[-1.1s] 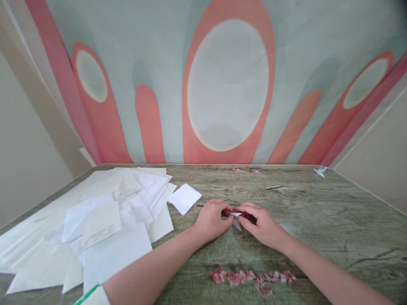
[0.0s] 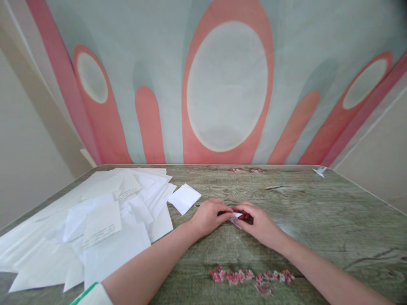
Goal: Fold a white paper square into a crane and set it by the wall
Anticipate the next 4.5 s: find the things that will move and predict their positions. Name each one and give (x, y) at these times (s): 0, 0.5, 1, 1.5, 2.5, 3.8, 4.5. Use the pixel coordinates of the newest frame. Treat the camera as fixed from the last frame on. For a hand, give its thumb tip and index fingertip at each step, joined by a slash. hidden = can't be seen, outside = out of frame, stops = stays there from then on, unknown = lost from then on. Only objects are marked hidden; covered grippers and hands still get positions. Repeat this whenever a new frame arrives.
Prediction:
right hand: (235, 220)/(231, 214) (237, 216)/(233, 216) (236, 218)/(232, 216) (237, 216)/(231, 217) (239, 217)/(240, 220) (239, 224)/(232, 225) (239, 223)/(232, 223)

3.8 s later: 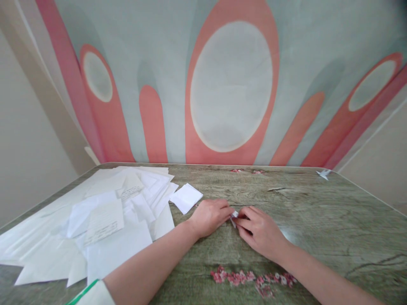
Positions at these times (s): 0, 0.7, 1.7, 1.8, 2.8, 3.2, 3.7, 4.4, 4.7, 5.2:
left hand: (233, 216)/(232, 215) (234, 213)/(233, 214) (229, 212)/(226, 213) (229, 213)/(227, 214) (230, 217)/(230, 217) (230, 217)/(230, 217) (226, 216)/(233, 214) (225, 217)/(237, 214) (221, 217)/(236, 214) (230, 220)/(237, 215)
right hand: (240, 224)/(234, 225) (241, 224)/(234, 224) (239, 215)/(233, 211) (240, 215)/(233, 212) (245, 219)/(235, 217) (245, 220)/(235, 219) (243, 220)/(234, 218) (243, 226)/(233, 219) (248, 231)/(233, 222) (244, 214)/(240, 211)

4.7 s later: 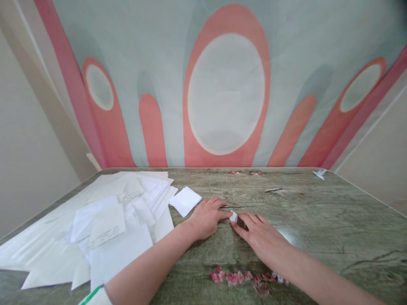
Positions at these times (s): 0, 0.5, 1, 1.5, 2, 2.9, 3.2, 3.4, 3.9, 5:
left hand: (220, 218)/(234, 215) (228, 221)/(235, 216) (231, 219)/(231, 212) (232, 223)/(229, 213) (234, 211)/(233, 206) (236, 211)/(235, 213) (236, 213)/(232, 210) (236, 213)/(232, 209) (231, 209)/(231, 208) (236, 216)/(236, 210)
right hand: (246, 232)/(232, 223) (242, 215)/(238, 212) (235, 219)/(237, 215) (236, 215)/(237, 217) (241, 208)/(241, 219) (236, 214)/(236, 217) (237, 212)/(236, 215) (238, 212)/(236, 211) (238, 216)/(233, 211) (237, 212)/(237, 213)

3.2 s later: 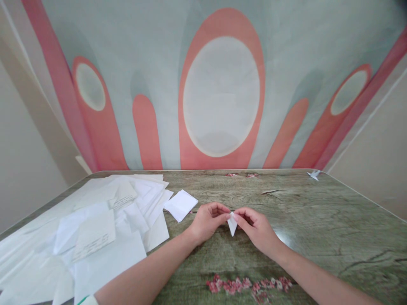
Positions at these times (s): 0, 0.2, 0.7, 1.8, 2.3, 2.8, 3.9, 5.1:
white folded origami paper: (232, 223) (232, 223) (230, 219) (232, 221) (231, 222) (230, 214) stops
right hand: (235, 217)/(233, 219) (235, 216)/(233, 215) (235, 220)/(230, 216) (235, 217)/(234, 218) (234, 218)/(236, 215) (229, 223)/(234, 231) (229, 221)/(230, 233) (230, 221)/(232, 229)

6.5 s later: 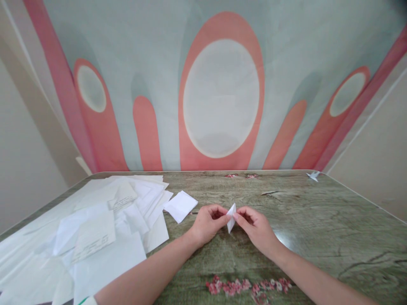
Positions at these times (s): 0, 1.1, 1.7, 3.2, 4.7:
left hand: (233, 217)/(230, 217) (232, 215)/(228, 218) (231, 214)/(232, 216) (237, 224)/(232, 231) (230, 211)/(230, 223)

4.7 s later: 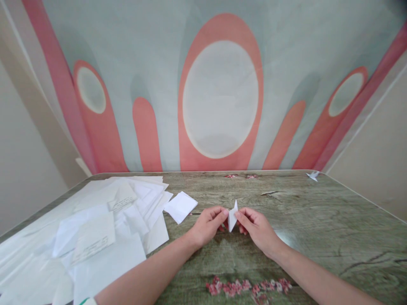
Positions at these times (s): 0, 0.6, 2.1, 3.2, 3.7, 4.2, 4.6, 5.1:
left hand: (230, 212)/(230, 224) (236, 221)/(231, 216) (236, 228)/(237, 207) (230, 216)/(233, 210) (230, 217)/(234, 211) (230, 218)/(233, 213) (230, 214)/(231, 216) (231, 214)/(230, 217)

